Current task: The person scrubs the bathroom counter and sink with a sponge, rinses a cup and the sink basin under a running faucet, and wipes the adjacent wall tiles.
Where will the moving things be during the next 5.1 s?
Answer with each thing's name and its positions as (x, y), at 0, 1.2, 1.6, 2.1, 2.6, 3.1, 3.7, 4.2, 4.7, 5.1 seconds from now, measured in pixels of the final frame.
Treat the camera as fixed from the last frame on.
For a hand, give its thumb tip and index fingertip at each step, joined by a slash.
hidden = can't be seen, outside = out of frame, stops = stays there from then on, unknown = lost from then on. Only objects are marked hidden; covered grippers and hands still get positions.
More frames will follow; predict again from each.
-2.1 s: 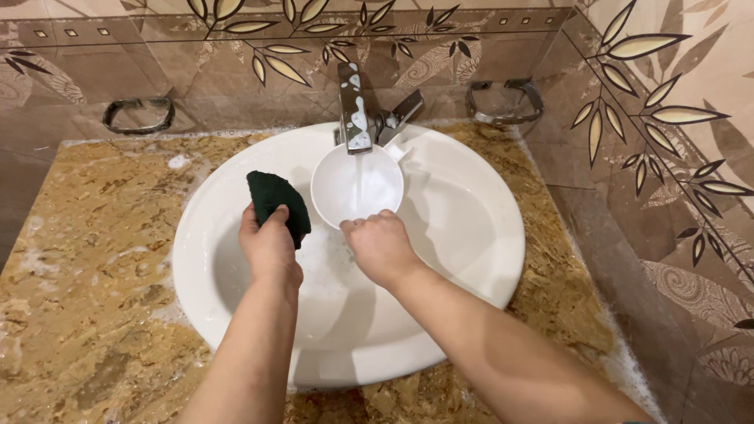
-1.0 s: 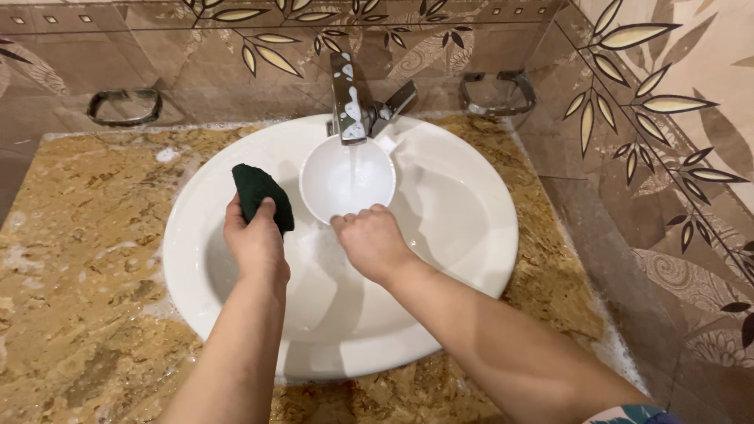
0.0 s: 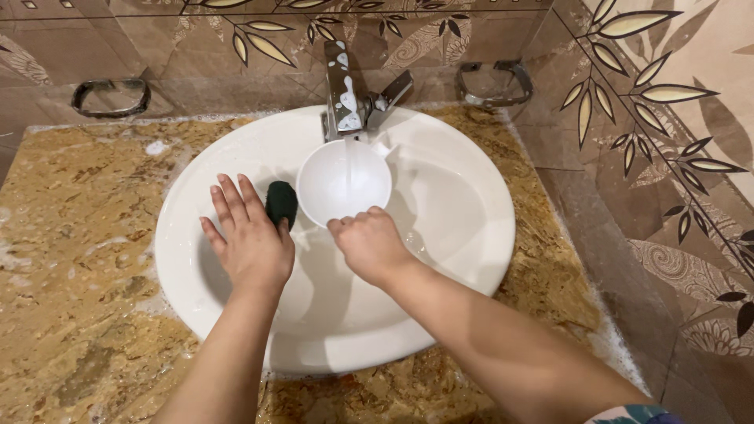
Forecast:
dark green scouring pad: (282, 203) (255, 206) (260, 207) (255, 206) (241, 234) outside hidden hidden hidden hidden
white plastic mug: (344, 184) (339, 202) (345, 211) (339, 220) (347, 219) stops
left hand: (283, 223)/(237, 177) (254, 227)/(230, 184) (258, 228)/(239, 188) (256, 231)/(234, 188) (238, 243)/(187, 157) outside unknown
right hand: (350, 236)/(342, 233) (368, 170)/(364, 170) (342, 235)/(331, 223) (324, 213)/(320, 195) (266, 226)/(251, 210) (48, 311)/(23, 275) unknown

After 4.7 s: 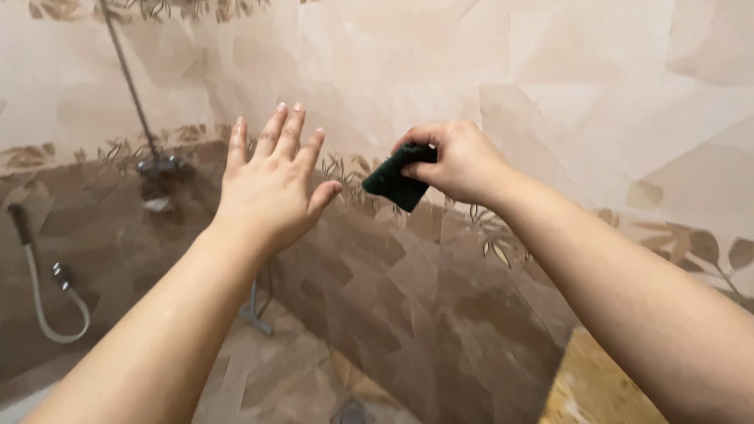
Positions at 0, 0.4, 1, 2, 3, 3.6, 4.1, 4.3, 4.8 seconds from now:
dark green scouring pad: (398, 177) (403, 85) outside outside outside outside hidden hidden hidden
left hand: (338, 184)/(317, 127) (326, 106)/(319, 57) (458, 29)/outside outside outside outside (487, 65)/(499, 13) (469, 102)/(485, 50) (461, 222)/(501, 152)
right hand: (412, 171)/(400, 153) (418, 84)/(411, 68) outside outside outside outside (517, 65)/(516, 40) (489, 100)/(489, 74) (494, 311)/(509, 261)

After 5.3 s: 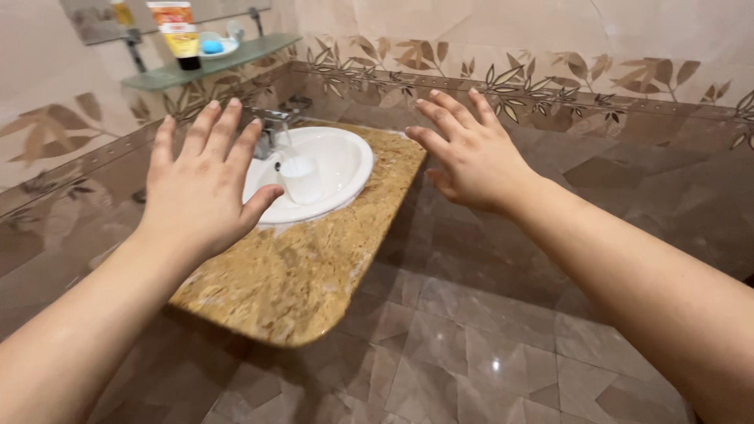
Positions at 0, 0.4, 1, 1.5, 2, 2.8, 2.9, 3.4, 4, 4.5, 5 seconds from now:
chrome faucet lever: (295, 108) (295, 108) (295, 108) (295, 108) (295, 108) (295, 108) (295, 108) (295, 108) (270, 114) stops
left hand: (274, 188)/(250, 121) (285, 148)/(267, 102) (299, 131)/(284, 95) (323, 96)/(302, 64) (314, 98)/(289, 73) (293, 109)/(271, 92) (295, 110)/(273, 95) (282, 112)/(258, 100) (277, 116)/(258, 106) stops
right hand: (434, 173)/(412, 128) (410, 152)/(389, 118) (409, 128)/(397, 100) (414, 92)/(402, 68) (390, 87)/(377, 68) (323, 99)/(309, 83) (314, 104)/(300, 88) (291, 116)/(276, 102) (266, 123)/(264, 111) (259, 123)/(253, 106) (283, 150)/(274, 139)

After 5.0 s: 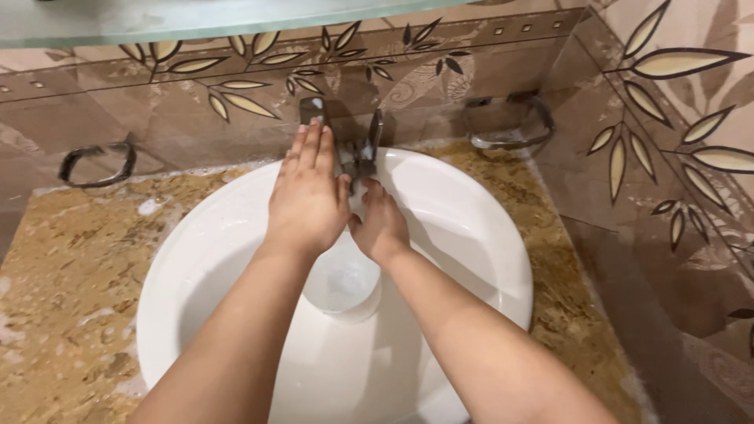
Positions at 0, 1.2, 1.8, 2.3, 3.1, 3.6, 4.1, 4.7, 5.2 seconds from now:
white plastic mug: (344, 280) (408, 258) (402, 187) (388, 133) (402, 141) (405, 170) (402, 147) (439, 135) (428, 156)
left hand: (343, 176)/(322, 128) (346, 183)/(314, 131) (345, 155)/(311, 142) (346, 163)/(301, 132) (342, 155)/(311, 135) (340, 180)/(343, 186) (352, 169)/(311, 113) (353, 146)/(342, 104) (353, 155)/(335, 107)
right hand: (352, 217)/(363, 182) (451, 235)/(445, 207) (424, 126)/(432, 106) (406, 61)/(423, 42) (410, 56)/(418, 40) (395, 78)/(423, 82) (388, 86)/(413, 45) (428, 73)/(443, 41) (407, 96)/(427, 52)

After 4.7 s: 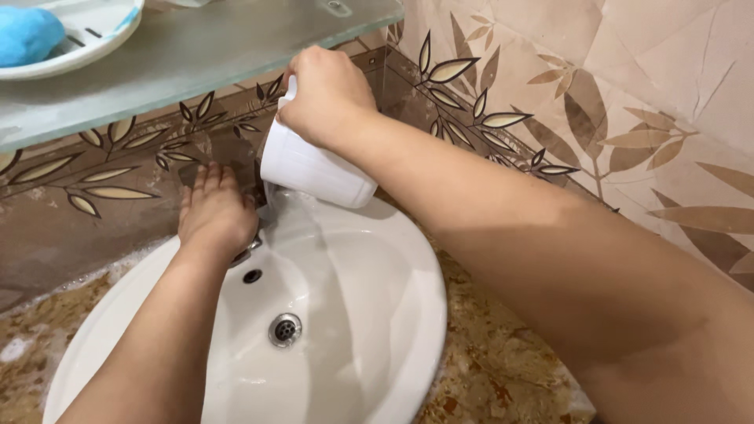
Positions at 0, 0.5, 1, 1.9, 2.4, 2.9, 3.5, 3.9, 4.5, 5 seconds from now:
white plastic mug: (316, 159) (313, 175) (281, 187) (292, 215) (263, 210) (259, 204) (270, 196) (301, 219) (296, 274) (276, 316)
left hand: (246, 195)/(222, 163) (249, 203)/(217, 167) (230, 208)/(241, 217) (241, 215)/(238, 226) (248, 262)/(251, 268) (211, 244)/(178, 215) (260, 246)/(221, 205) (260, 253)/(224, 208) (254, 256)/(221, 209) (244, 265)/(219, 211)
right hand: (289, 115)/(292, 91) (279, 135)/(282, 101) (239, 144)/(227, 114) (244, 161)/(233, 132) (218, 169)/(200, 142) (206, 143)/(201, 130) (231, 175)/(201, 155) (268, 198)/(253, 171) (310, 261)/(305, 237) (315, 294)/(306, 273)

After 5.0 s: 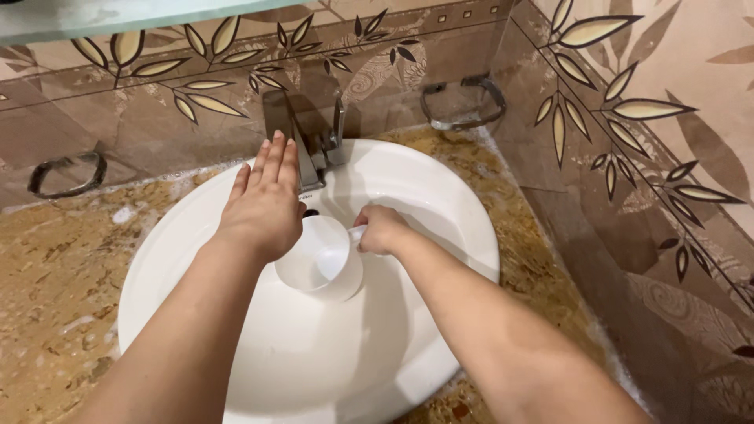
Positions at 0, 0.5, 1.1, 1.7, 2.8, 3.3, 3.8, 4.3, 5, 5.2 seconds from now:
left hand: (296, 201)/(286, 142) (295, 200)/(288, 143) (305, 204)/(287, 140) (277, 329)/(238, 287) (253, 384)/(242, 332) stops
right hand: (360, 250)/(359, 227) (336, 153)/(317, 118) (365, 226)/(353, 180) (404, 320)/(407, 268) (405, 355)/(392, 311) (401, 352)/(392, 300) stops

